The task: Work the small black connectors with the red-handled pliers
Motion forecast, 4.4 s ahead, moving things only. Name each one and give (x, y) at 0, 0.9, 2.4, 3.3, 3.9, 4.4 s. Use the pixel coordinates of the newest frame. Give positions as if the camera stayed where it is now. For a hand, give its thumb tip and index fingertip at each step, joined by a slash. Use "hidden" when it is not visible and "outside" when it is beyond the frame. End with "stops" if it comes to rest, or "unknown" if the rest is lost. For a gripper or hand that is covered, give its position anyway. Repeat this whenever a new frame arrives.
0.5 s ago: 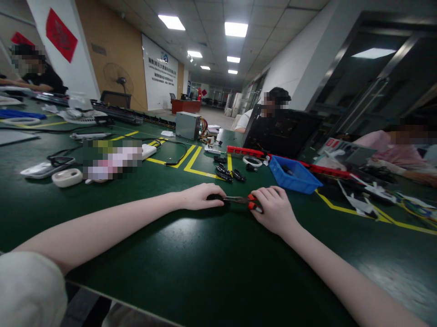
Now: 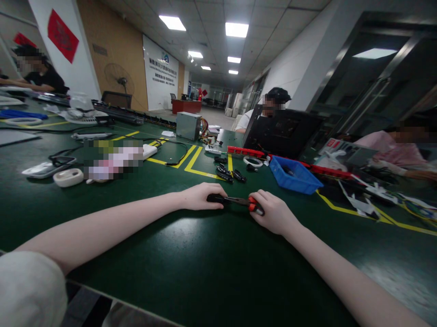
right hand: (253, 209)/(249, 200) (254, 210)/(248, 202) (252, 203)/(252, 201) (255, 200)/(253, 201) (253, 201)/(253, 204) (246, 209)/(253, 203)

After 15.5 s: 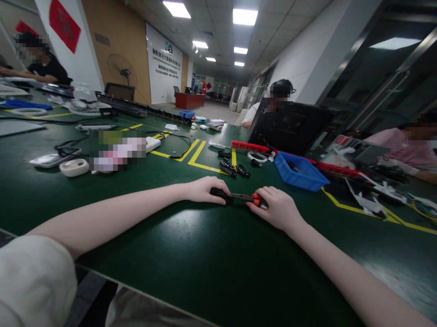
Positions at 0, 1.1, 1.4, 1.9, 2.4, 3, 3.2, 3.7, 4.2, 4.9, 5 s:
left hand: (226, 204)/(230, 198) (226, 201)/(230, 197) (226, 203)/(229, 196) (229, 199)/(229, 195) (228, 199)/(228, 194) (228, 197)/(229, 194) (228, 198)/(231, 195) (227, 202)/(225, 196) (217, 196)/(226, 195) (226, 206)/(226, 199) (226, 208)/(225, 200)
right hand: (248, 203)/(256, 200) (249, 202)/(256, 198) (248, 202)/(256, 198) (248, 202)/(256, 194) (248, 201)/(255, 193) (256, 195)/(260, 186) (256, 197)/(259, 194) (255, 198)/(259, 187) (259, 203)/(268, 197) (269, 208)/(275, 198) (270, 207)/(274, 196)

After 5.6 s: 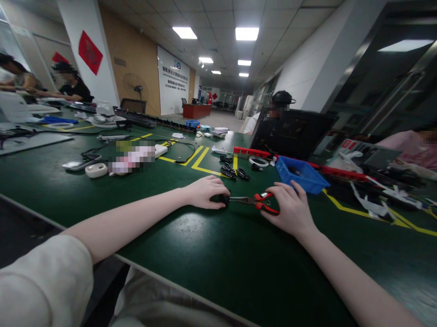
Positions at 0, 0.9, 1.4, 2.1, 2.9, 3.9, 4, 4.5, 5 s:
left hand: (224, 207)/(229, 198) (224, 211)/(233, 192) (225, 213)/(234, 197) (225, 216)/(224, 195) (225, 212)/(223, 200) (225, 208)/(223, 199) stops
right hand: (263, 208)/(264, 192) (255, 212)/(258, 196) (252, 214)/(258, 199) (251, 215)/(257, 203) (251, 214)/(258, 201) (256, 209)/(263, 196) (256, 209)/(262, 195) (254, 211)/(260, 200) (259, 208)/(261, 198)

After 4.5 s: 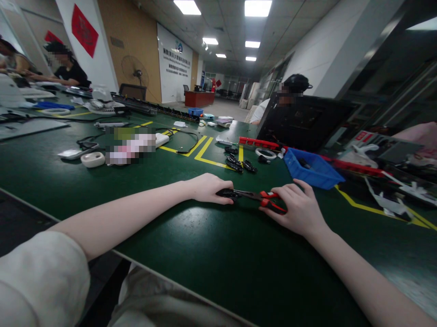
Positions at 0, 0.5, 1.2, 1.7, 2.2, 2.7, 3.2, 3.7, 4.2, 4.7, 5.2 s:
small black connector with bundled cable: (227, 193) (228, 194) (229, 193) (229, 193) (227, 193) (227, 197) (229, 198) (228, 201) (230, 202) stops
left hand: (232, 203)/(229, 192) (233, 202)/(229, 194) (233, 201)/(234, 191) (234, 201)/(232, 193) (230, 204)/(241, 185) (230, 209)/(244, 182) (230, 214)/(244, 182) (230, 217)/(244, 192) (232, 218)/(245, 192) (234, 219)/(247, 191) (233, 217)/(249, 187)
right hand: (263, 207)/(269, 195) (268, 204)/(271, 193) (266, 206)/(270, 196) (265, 206)/(270, 196) (266, 203)/(270, 192) (261, 207)/(267, 194) (260, 208)/(267, 195) (262, 207)/(266, 190) (264, 207)/(270, 194) (272, 206)/(268, 189) (267, 207)/(267, 193)

